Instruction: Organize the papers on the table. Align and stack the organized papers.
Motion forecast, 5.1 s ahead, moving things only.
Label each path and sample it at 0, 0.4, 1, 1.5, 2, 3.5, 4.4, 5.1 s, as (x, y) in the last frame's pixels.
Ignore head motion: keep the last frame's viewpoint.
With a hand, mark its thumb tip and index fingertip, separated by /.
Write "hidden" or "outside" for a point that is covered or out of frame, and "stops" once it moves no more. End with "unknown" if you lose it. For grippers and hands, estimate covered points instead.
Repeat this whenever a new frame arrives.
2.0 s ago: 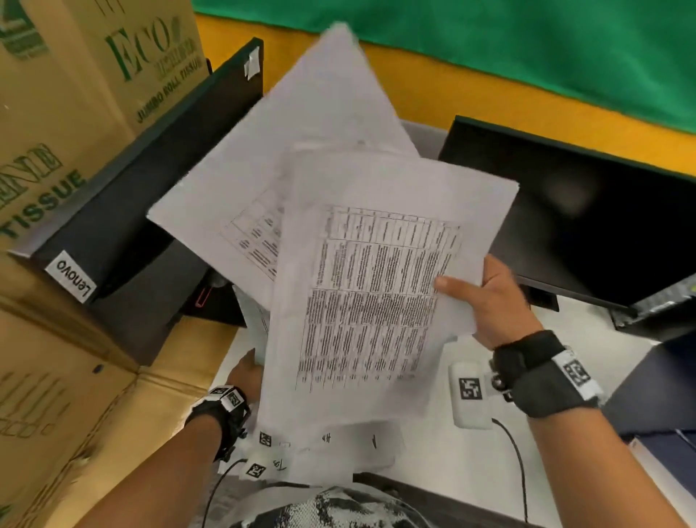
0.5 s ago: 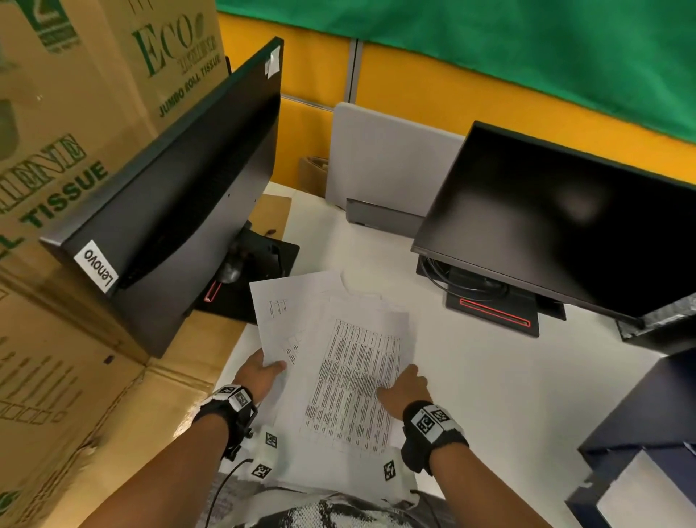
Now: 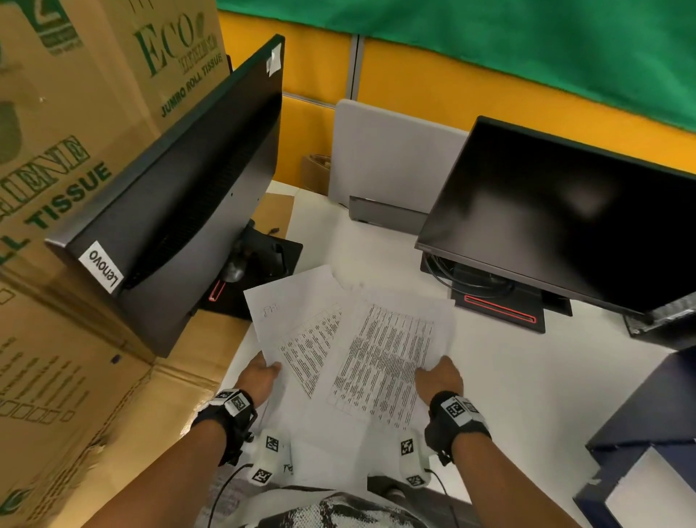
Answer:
stack of printed white papers: (350, 370) (345, 378) (335, 381) (442, 278) (463, 330) (492, 319) (495, 326) (502, 309)
left hand: (279, 365)/(283, 353) (278, 344)/(279, 355) (299, 370)/(291, 344) (382, 309)/(381, 284) (392, 327)/(401, 302) (450, 301)/(447, 255) (434, 244)/(442, 247) (455, 264)/(455, 245)
right hand: (420, 368)/(434, 364) (398, 378)/(402, 364) (384, 385)/(401, 359) (492, 329)/(488, 317) (519, 373)/(539, 327) (534, 335)/(580, 305) (589, 286)/(581, 286) (579, 303)/(587, 292)

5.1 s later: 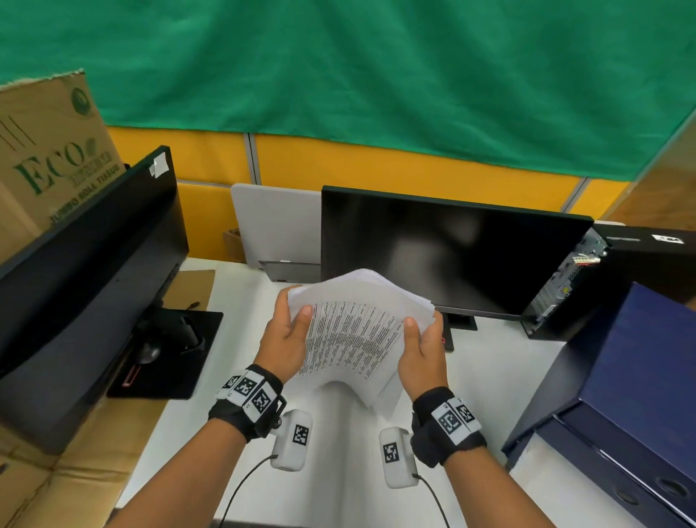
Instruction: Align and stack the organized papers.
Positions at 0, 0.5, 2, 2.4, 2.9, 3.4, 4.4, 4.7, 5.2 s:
stack of printed white papers: (353, 335) (352, 348) (360, 368) (358, 377) (358, 383) (359, 380) (359, 374) (361, 369) (357, 367)
left hand: (307, 305)/(305, 290) (308, 350)/(290, 303) (287, 353)/(287, 329) (294, 376)/(291, 363) (290, 347)/(291, 347) (297, 347)/(298, 349) (287, 400)/(278, 337) (301, 357)/(297, 339) (287, 383)/(290, 348)
right hand: (412, 318)/(417, 307) (406, 370)/(417, 329) (431, 356)/(431, 346) (421, 387)/(427, 371) (440, 358)/(436, 356) (440, 355)/(439, 355) (431, 364)/(461, 343) (429, 398)/(445, 362) (428, 400)/(439, 365)

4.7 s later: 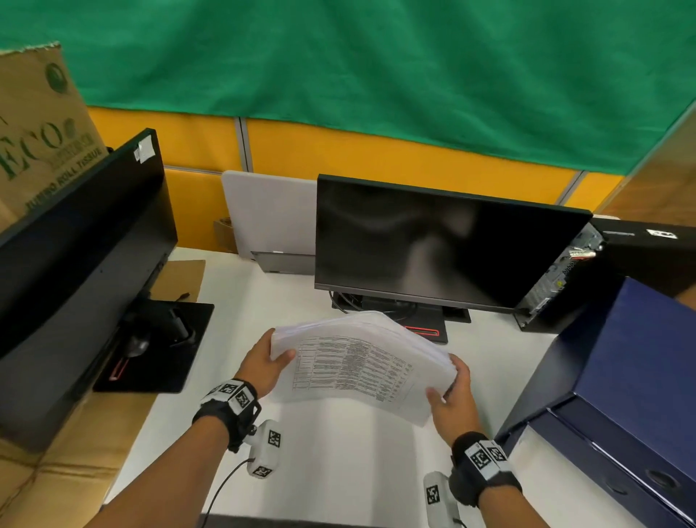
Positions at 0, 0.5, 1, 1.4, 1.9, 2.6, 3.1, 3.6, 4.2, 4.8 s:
stack of printed white papers: (357, 363) (352, 361) (347, 366) (354, 370) (365, 370) (351, 363) (351, 335) (376, 351) (374, 363) (375, 363)
left hand: (295, 350)/(290, 333) (281, 377)/(284, 342) (274, 383)/(284, 346) (282, 375)/(285, 362) (286, 370)/(287, 357) (286, 360)/(287, 356) (298, 291)/(251, 256) (335, 340)/(327, 322) (329, 347)/(327, 300) (316, 296)/(326, 294)
right hand: (425, 392)/(441, 356) (423, 394)/(435, 358) (416, 392)/(427, 366) (426, 393)/(438, 365) (290, 411)/(281, 346) (337, 377)/(339, 324) (395, 308)/(388, 298) (413, 356)/(429, 331) (419, 372)/(437, 326) (418, 340)/(439, 322)

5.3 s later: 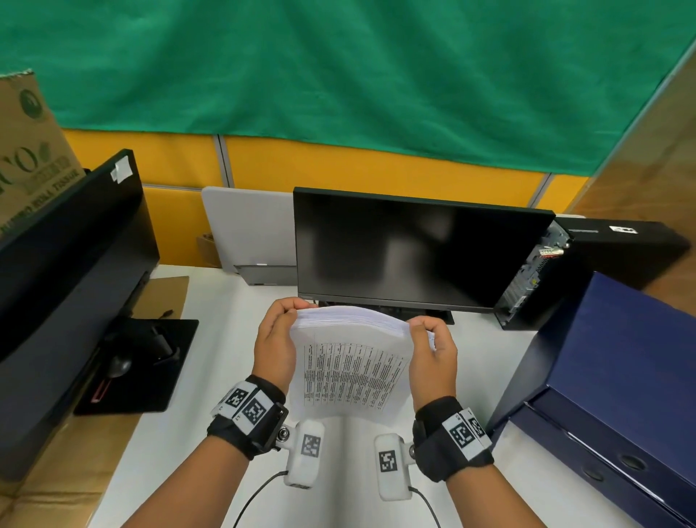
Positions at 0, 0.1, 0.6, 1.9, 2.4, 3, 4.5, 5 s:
left hand: (295, 309)/(307, 307) (301, 310)/(307, 306) (305, 331)/(303, 316) (301, 322)/(293, 303) (304, 344)/(301, 333) (313, 345)/(306, 325) (297, 351)/(288, 324) (304, 342)/(300, 325)
right hand: (414, 321)/(409, 320) (406, 330)/(415, 317) (400, 346)/(402, 334) (396, 346)/(413, 320) (394, 358)/(400, 346) (267, 377)/(282, 320) (390, 362)/(404, 333) (397, 359)/(412, 331)

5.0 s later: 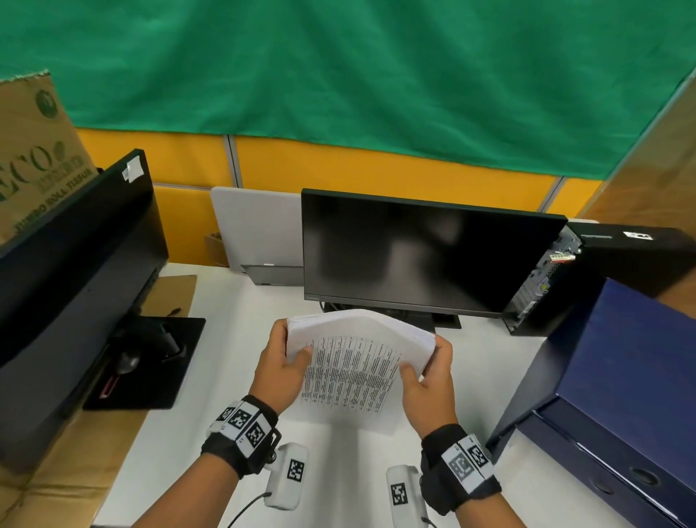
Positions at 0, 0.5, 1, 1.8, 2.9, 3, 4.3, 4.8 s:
stack of printed white papers: (351, 368) (353, 365) (350, 362) (355, 358) (342, 367) (343, 362) (347, 390) (347, 370)
left hand: (310, 344)/(306, 327) (313, 346)/(309, 327) (313, 338)/(311, 327) (311, 320)/(300, 301) (257, 341)/(264, 321) (260, 342)/(262, 314) (274, 380)/(275, 365) (309, 326)/(283, 286)
right hand: (402, 363)/(418, 335) (308, 350)/(323, 287) (329, 350)/(350, 298) (418, 333)/(418, 319) (424, 354)/(442, 328) (418, 357)/(420, 340) (421, 368)/(428, 363) (386, 331)/(381, 323)

